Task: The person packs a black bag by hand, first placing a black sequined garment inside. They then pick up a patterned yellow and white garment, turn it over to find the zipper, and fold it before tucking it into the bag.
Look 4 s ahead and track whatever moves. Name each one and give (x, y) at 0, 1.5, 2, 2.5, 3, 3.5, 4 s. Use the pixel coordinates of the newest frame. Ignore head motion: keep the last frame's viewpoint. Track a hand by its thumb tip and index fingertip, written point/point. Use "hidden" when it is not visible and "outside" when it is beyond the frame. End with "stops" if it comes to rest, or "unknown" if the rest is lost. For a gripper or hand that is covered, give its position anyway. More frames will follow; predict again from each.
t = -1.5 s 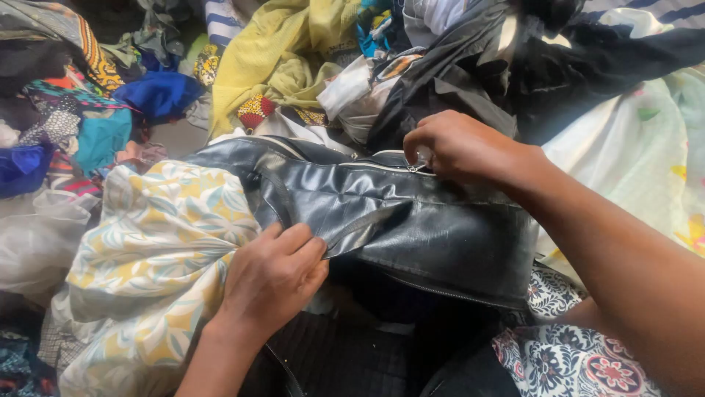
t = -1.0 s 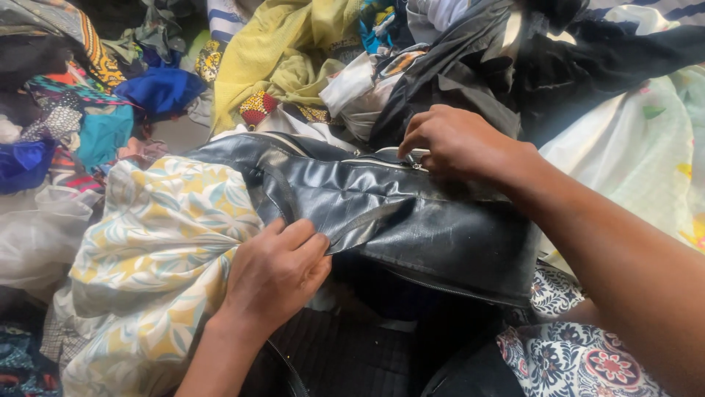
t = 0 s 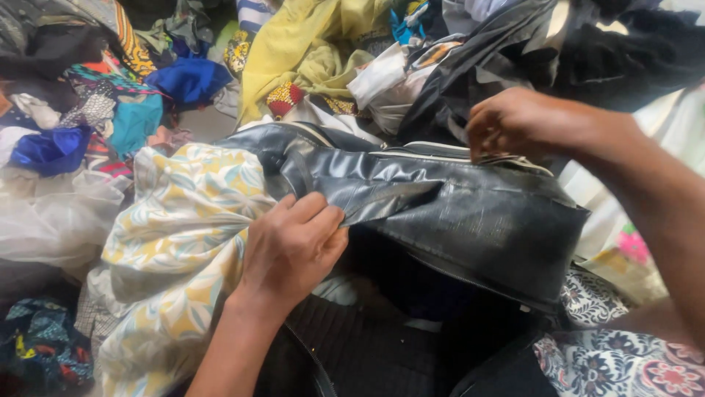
black leather bag: (424, 210) (417, 210) (415, 225) (401, 228) (408, 236) (421, 233) (400, 253)
black sequined garment: (628, 61) (628, 61) (628, 61) (628, 61) (628, 61) (603, 77) (491, 169)
dark grey garment: (485, 64) (485, 64) (485, 64) (478, 79) (455, 106) (489, 24) (489, 24)
left hand: (339, 226)/(332, 224) (358, 239)/(342, 203) (350, 200)/(329, 190) (350, 196)/(332, 197) (347, 189)/(334, 196) (351, 192)/(339, 199) (363, 229)/(366, 185)
right hand: (490, 154)/(476, 154) (431, 161)/(420, 151) (478, 116)/(479, 90) (521, 110)/(534, 89) (475, 102)/(457, 86) (605, 85)/(606, 81) (396, 224)/(388, 216)

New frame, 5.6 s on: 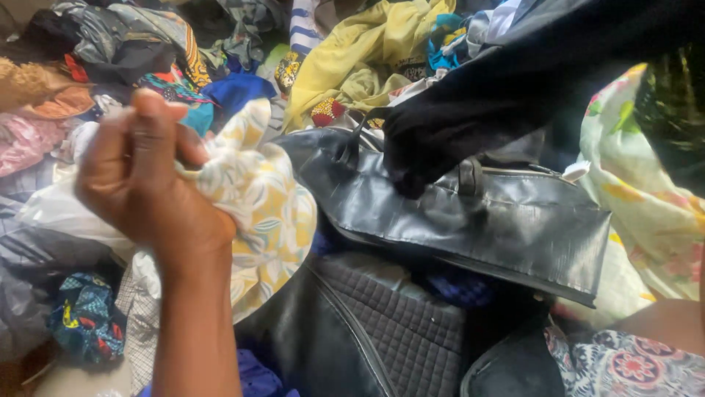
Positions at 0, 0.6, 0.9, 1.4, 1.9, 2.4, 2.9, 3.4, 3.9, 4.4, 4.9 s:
black sequined garment: (529, 88) (538, 122) (515, 149) (479, 154) (467, 150) (465, 158) (465, 147) (493, 140) (549, 98) outside outside
yellow and white patterned garment: (259, 210) (255, 234) stops
left hand: (155, 100)/(182, 128) (415, 200)/(382, 158) (389, 173)/(379, 159) (334, 139)/(338, 133) (450, 187)/(419, 158) (312, 134)/(319, 138) (358, 155)/(356, 141) (391, 163)/(384, 155) (402, 114)/(401, 112) outside (543, 233)/(562, 208)
right hand: (671, 46)/(656, 27) (472, 99)/(460, 76) (405, 177)/(390, 156) (534, 136)/(516, 108) (449, 91)/(437, 106) (457, 171)/(444, 107) (497, 96)/(482, 80) (569, 53)/(548, 61) outside unknown

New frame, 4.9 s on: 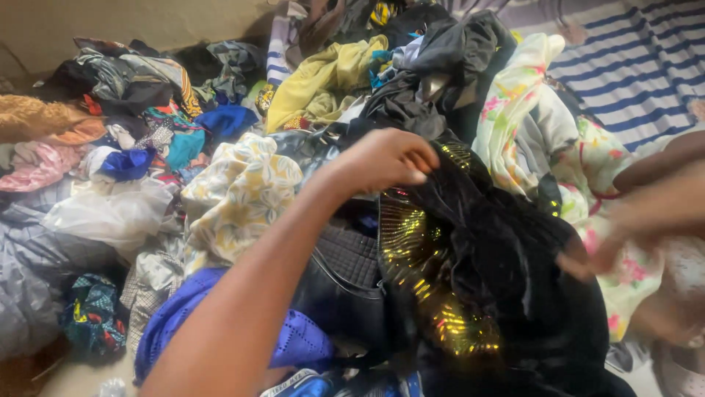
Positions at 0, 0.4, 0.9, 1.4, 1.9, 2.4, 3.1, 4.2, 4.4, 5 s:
black sequined garment: (485, 259) (473, 226) (513, 237) (511, 203) (482, 213) stops
yellow and white patterned garment: (237, 198) (237, 198) (237, 198) (244, 174) (290, 164) (345, 129) (336, 166) (360, 159) (355, 165) (348, 157)
left hand: (422, 183)/(435, 168) (307, 171)/(310, 167) (348, 182)/(344, 174) (299, 206)/(267, 159) (331, 167)/(324, 147) (323, 193)/(302, 156) (278, 198)/(270, 187) (255, 187)/(229, 172) (281, 197)/(263, 184) (291, 188)/(284, 182)
right hand: (630, 270)/(578, 243) (396, 215)/(373, 196) (492, 171)/(495, 159) (388, 169)/(377, 156) (346, 200)/(335, 165) (414, 131)/(397, 125) (442, 114)/(427, 107) (489, 110)/(462, 99) (464, 126)/(450, 121) (374, 192)/(356, 156)

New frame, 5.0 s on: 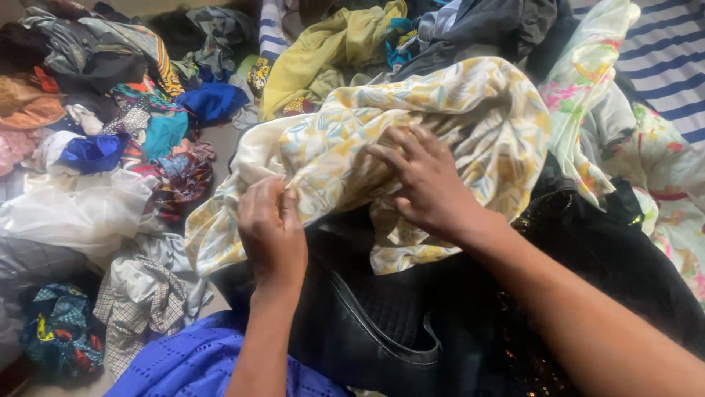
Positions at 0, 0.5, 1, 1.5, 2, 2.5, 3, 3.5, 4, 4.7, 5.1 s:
yellow and white patterned garment: (374, 160) (380, 169) (388, 164) (387, 165) (385, 160) (382, 171) (387, 167) (382, 180) (384, 170) (386, 173) (390, 177)
left hand: (293, 193)/(285, 186) (347, 214)/(323, 181) (366, 229)/(381, 198) (327, 226)/(334, 201) (335, 232)/(349, 219) (339, 243)/(348, 238) (359, 220)/(336, 185) (321, 204)/(323, 205) (318, 201)/(323, 205) (327, 211)/(309, 190) (280, 226)/(270, 205)
right hand: (395, 193)/(373, 151) (397, 179)/(384, 155) (401, 180)/(389, 147) (434, 157)/(428, 122) (385, 200)/(374, 189) (397, 183)/(393, 160) (375, 191)/(367, 184) (386, 166)/(381, 166) (367, 211)/(359, 194) (359, 220)/(364, 219) (436, 149)/(466, 87)

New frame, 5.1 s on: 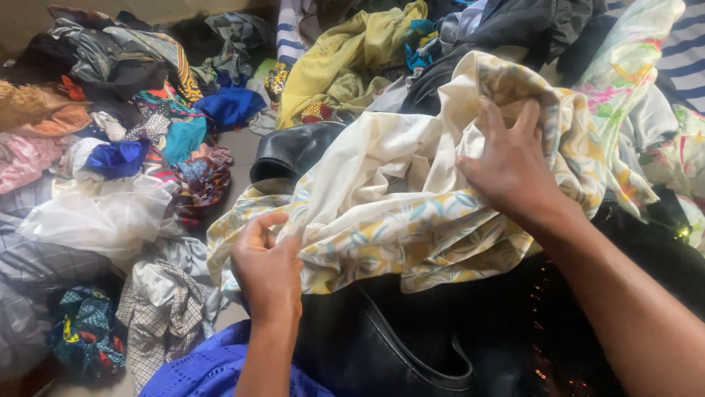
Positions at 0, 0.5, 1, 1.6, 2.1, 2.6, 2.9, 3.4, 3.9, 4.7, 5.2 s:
yellow and white patterned garment: (408, 187) (416, 187) (410, 205) (407, 208) (405, 207) (409, 205) (410, 203) (414, 194) (411, 191) (408, 198) (417, 205)
left hand: (295, 238)/(284, 217) (296, 246)/(303, 197) (368, 257)/(346, 202) (372, 266)/(358, 203) (362, 238)/(364, 222) (365, 238)/(366, 221) (327, 222)/(328, 207) (261, 211)/(265, 198) (233, 225)/(224, 217) (362, 229)/(363, 220) (244, 194)/(250, 191)
right hand: (455, 159)/(486, 95) (473, 155)/(493, 106) (425, 185)/(413, 141) (415, 184)/(396, 180) (395, 217)/(387, 196) (386, 222)/(372, 187) (409, 194)/(406, 180) (426, 244)/(398, 237) (507, 113)/(493, 101) (426, 219)/(405, 210) (442, 299)/(429, 291)

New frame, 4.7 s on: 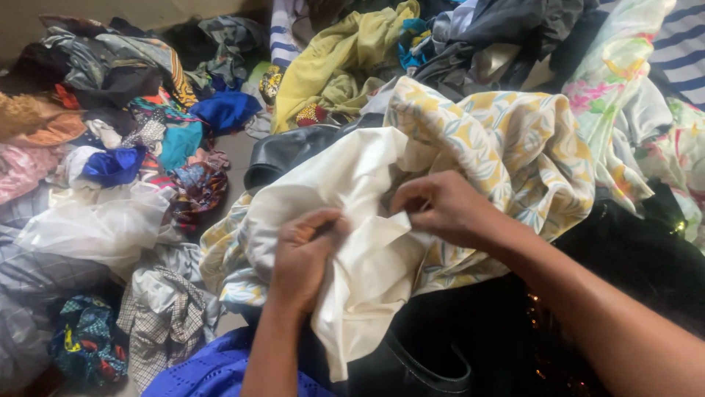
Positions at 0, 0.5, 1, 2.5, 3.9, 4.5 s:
yellow and white patterned garment: (397, 198) (404, 206) (395, 201) (396, 210) (377, 213) (379, 209)
left hand: (352, 231)/(354, 222) (232, 202)/(238, 199) (279, 202)/(290, 198) (279, 210)/(276, 207) (128, 236)/(164, 207) (129, 235)/(162, 204)
right hand: (415, 219)/(395, 211) (434, 299)/(421, 291) (373, 246)/(360, 222) (417, 188)/(417, 168) (367, 354)/(328, 347) (375, 360)/(330, 352)

